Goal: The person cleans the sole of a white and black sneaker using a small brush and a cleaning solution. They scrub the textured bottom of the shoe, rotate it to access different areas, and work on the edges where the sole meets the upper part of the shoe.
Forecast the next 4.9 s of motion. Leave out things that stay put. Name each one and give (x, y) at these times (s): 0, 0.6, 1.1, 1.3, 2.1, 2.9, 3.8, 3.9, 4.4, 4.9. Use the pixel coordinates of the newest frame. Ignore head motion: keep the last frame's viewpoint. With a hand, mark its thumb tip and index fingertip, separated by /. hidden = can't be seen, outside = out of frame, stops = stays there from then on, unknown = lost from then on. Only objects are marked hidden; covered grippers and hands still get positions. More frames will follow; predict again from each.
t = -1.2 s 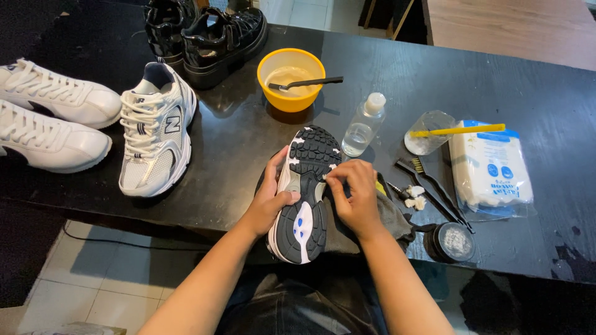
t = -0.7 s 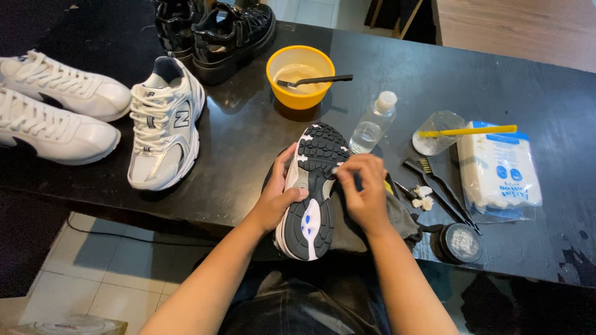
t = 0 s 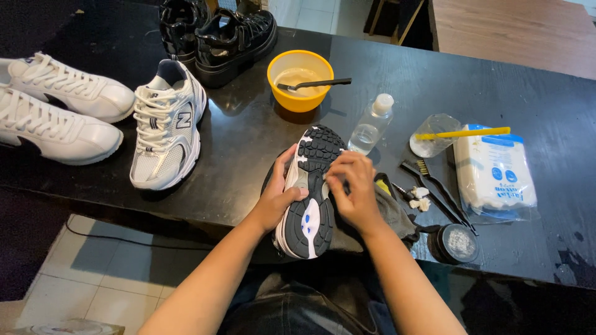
small white cotton wad: (326, 179) (326, 176) (330, 167) (326, 167) (325, 168) (324, 168) (335, 167) (334, 170) (331, 170) (337, 167)
right hand: (327, 176)/(328, 179) (331, 173)/(333, 176) (334, 167)/(335, 169) (329, 168)/(329, 171) (331, 168)/(330, 169) (328, 170)/(327, 171) (339, 169)/(338, 173) (337, 169)/(335, 174) (333, 171)/(332, 172) (340, 167)/(339, 169)

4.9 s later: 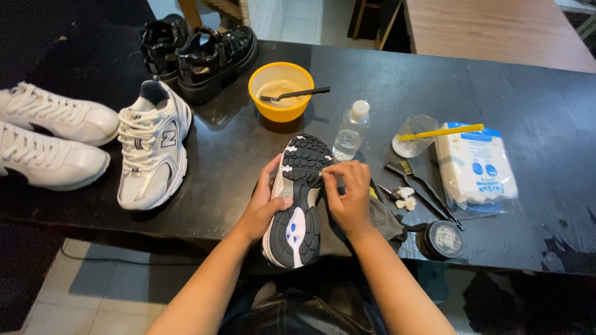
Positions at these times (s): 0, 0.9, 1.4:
white and black sneaker with black treaded sole: (298, 200) (364, 220) (382, 216)
small white cotton wad: (321, 173) (404, 203) hidden
left hand: (288, 201)/(279, 156) (350, 239)/(343, 160) (376, 212)/(371, 156)
right hand: (324, 172)/(324, 174) (411, 186)/(411, 171) (426, 143)/(430, 130)

